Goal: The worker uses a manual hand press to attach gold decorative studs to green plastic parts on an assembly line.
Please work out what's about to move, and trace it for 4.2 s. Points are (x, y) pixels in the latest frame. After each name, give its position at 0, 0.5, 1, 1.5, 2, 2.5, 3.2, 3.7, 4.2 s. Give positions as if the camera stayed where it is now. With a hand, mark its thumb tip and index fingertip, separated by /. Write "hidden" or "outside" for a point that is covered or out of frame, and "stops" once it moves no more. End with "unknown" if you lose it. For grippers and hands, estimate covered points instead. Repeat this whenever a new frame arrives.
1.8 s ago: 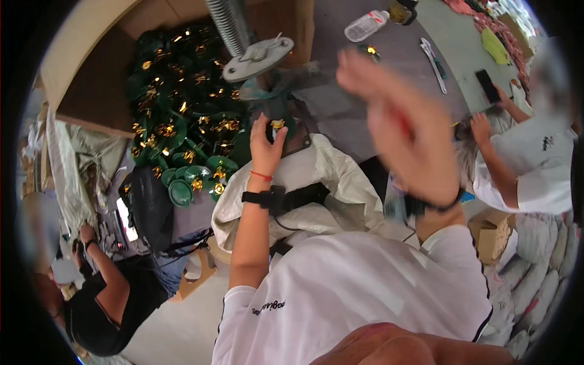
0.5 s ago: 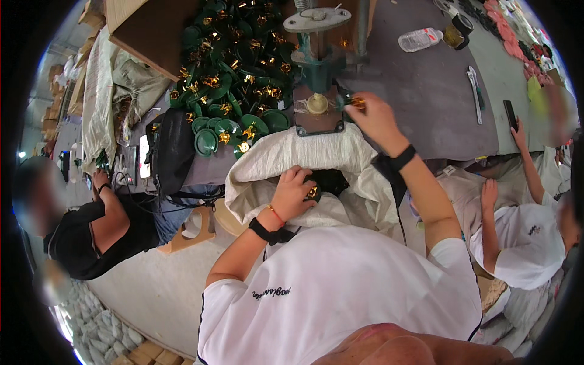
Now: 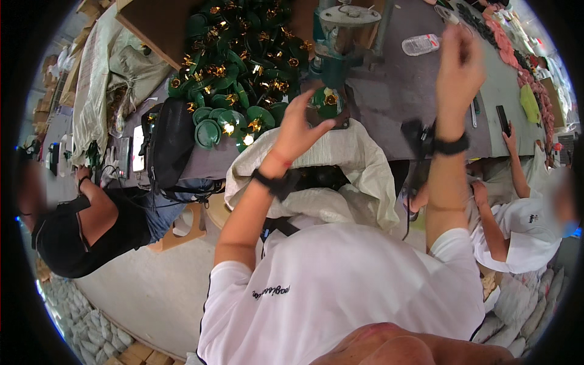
metal press lever with red grip: (385, 23) (390, 46) (395, 77) (395, 78) (395, 79) (394, 81) hidden hidden (380, 27)
green disc with gold stud: (328, 102) (332, 94) (327, 96) (334, 141) (334, 141) (334, 141) (344, 174) hidden hidden
green disc with gold stud: (259, 120) (259, 120) (259, 120) (259, 120) (324, 105) (329, 99) (338, 150) hidden hidden
green disc with gold stud: hidden hidden hidden hidden (253, 115) (253, 115) (253, 115) (252, 120) (322, 99)
left hand: (330, 119)/(316, 95) (340, 100)/(328, 89) (336, 103)/(325, 88) (316, 123)/(304, 101) (325, 112)/(314, 96) (330, 108)/(320, 93) (339, 152)/(334, 128) (250, 120)/(241, 103) (326, 105)/(321, 90)
right hand: (446, 32)/(448, 25) outside (425, 99)/(414, 85) outside outside (433, 126)/(409, 129) outside stops

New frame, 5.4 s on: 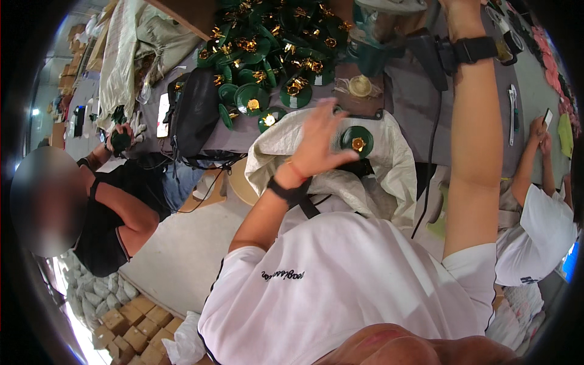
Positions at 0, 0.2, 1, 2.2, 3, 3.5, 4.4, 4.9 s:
metal press lever with red grip: hidden hidden (439, 20) hidden hidden (445, 79) (432, 19) (449, 34)
green disc with gold stud: (271, 120) (273, 116) (364, 83) hidden hidden hidden hidden hidden
green disc with gold stud: hidden hidden (281, 104) (280, 106) (358, 85) (357, 82) hidden hidden
green disc with gold stud: hidden hidden hidden hidden (314, 97) (314, 97) (349, 92) (350, 86)
left hand: (346, 141)/(345, 118) (260, 133)/(268, 111) (368, 90)/(358, 74) (294, 114)/(284, 97) (364, 92)/(352, 75) (366, 83)/(356, 73) (339, 91)/(345, 84) (355, 93)/(343, 79)

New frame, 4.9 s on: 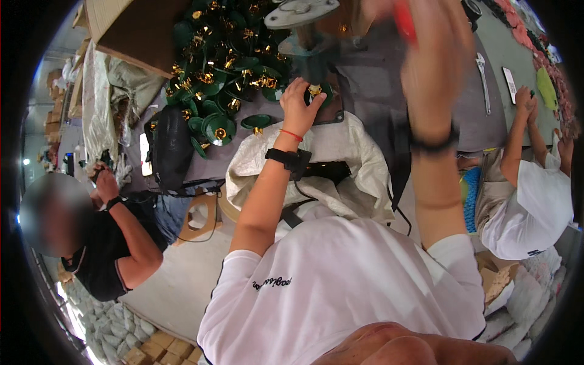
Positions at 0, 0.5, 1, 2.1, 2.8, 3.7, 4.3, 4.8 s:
metal press lever with red grip: (388, 18) (403, 23) hidden (383, 56) (381, 4) (384, 55) (383, 92) (375, 1)
green disc with gold stud: (317, 92) (324, 84) (331, 168) hidden hidden hidden hidden hidden
green disc with gold stud: (256, 122) (256, 122) (256, 122) (316, 90) (327, 120) (323, 155) stops
green disc with gold stud: (272, 88) (272, 88) (272, 88) (272, 88) (272, 88) (325, 92) (325, 90) (319, 96)
left hand: (323, 98)/(309, 86) (333, 90)/(322, 78) (261, 128)/(260, 108) (330, 93)/(318, 76) (334, 119)/(328, 108) (316, 95)/(308, 78) (335, 94)/(325, 78) (329, 101)/(318, 86)
right hand: (398, 1)/(376, 9) (440, 3)/outside unknown

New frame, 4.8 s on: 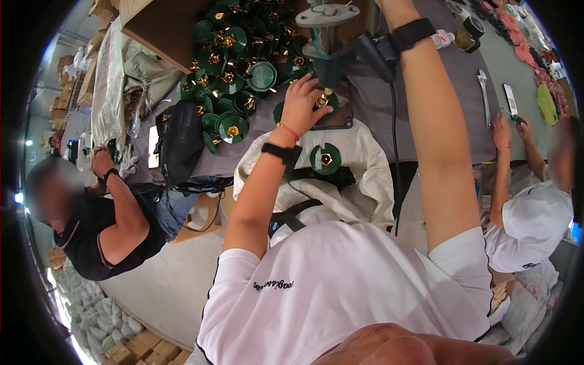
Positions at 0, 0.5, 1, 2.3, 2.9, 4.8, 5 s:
metal press lever with red grip: (372, 16) (373, 18) (366, 25) (380, 87) (375, 19) (384, 93) (385, 76)
green disc with gold stud: (281, 111) (281, 110) (318, 102) (330, 95) (325, 140) stops
left hand: (331, 109)/(320, 95) (285, 112)/(274, 98) (323, 104)/(315, 92) (344, 107)/(332, 77) (311, 109)/(315, 97) (342, 106)/(320, 84) (338, 105)/(322, 85)
right hand: outside outside outside (390, 155)/(387, 158) outside (388, 155)/(386, 155) (425, 103)/(405, 104)

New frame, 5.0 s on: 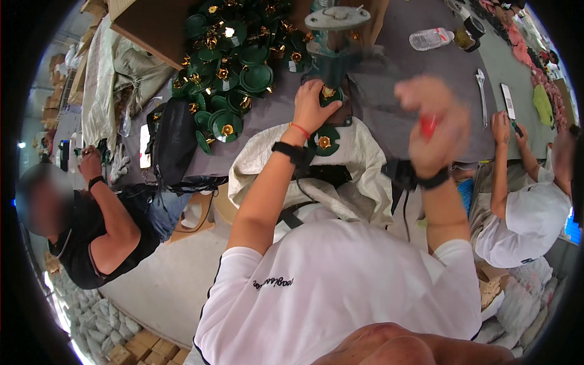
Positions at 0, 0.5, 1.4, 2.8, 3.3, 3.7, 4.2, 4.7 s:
metal press lever with red grip: (397, 78) (384, 19) (395, 27) hidden hidden (382, 25) (393, 81) (395, 75)
green disc with gold stud: (328, 93) (330, 175) hidden hidden hidden hidden hidden hidden
green disc with gold stud: (256, 78) (256, 78) (334, 93) (339, 177) hidden hidden hidden hidden
green disc with gold stud: (226, 126) (226, 126) (226, 126) (226, 126) (317, 96) (322, 95) (329, 93) (327, 155)
left hand: (338, 102)/(322, 81) (316, 133)/(314, 115) (336, 101)/(322, 89) (287, 126)/(287, 105) (310, 104)/(307, 92) (331, 101)/(319, 88) (336, 99)/(328, 83) (301, 115)/(303, 99)
right hand: (437, 108)/(415, 107) outside outside outside outside outside (440, 100)/(420, 102) outside

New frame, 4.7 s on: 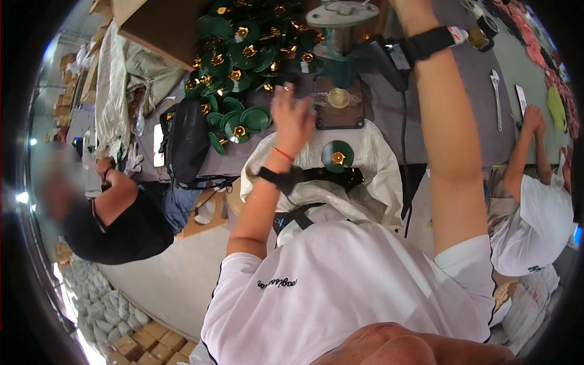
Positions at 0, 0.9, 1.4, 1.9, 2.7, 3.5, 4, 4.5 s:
metal press lever with red grip: (398, 82) (402, 70) (399, 55) (399, 54) (399, 53) hidden hidden (406, 89)
green disc with gold stud: (338, 156) (338, 156) (338, 156) (338, 156) (338, 156) (338, 181) hidden hidden
green disc with gold stud: (287, 86) (330, 99) (337, 96) (339, 141) (339, 141) (347, 163) hidden hidden
green disc with gold stud: (255, 120) (255, 120) (255, 120) (256, 117) (331, 97) (346, 138) stops
green disc with gold stud: (238, 129) (238, 129) (238, 129) (238, 129) (238, 129) (238, 129) (306, 102) (342, 95)
left hand: (311, 118)/(312, 102) (338, 105)/(327, 92) (346, 101)/(333, 91) (274, 112)/(244, 97) (341, 104)/(328, 93) (347, 137)/(342, 118) (311, 109)/(299, 90) (346, 103)/(332, 82)
right hand: outside (441, 64)/(412, 71) (461, 37)/(426, 31) outside (437, 35)/(415, 51) outside outside (421, 145)/(410, 143)

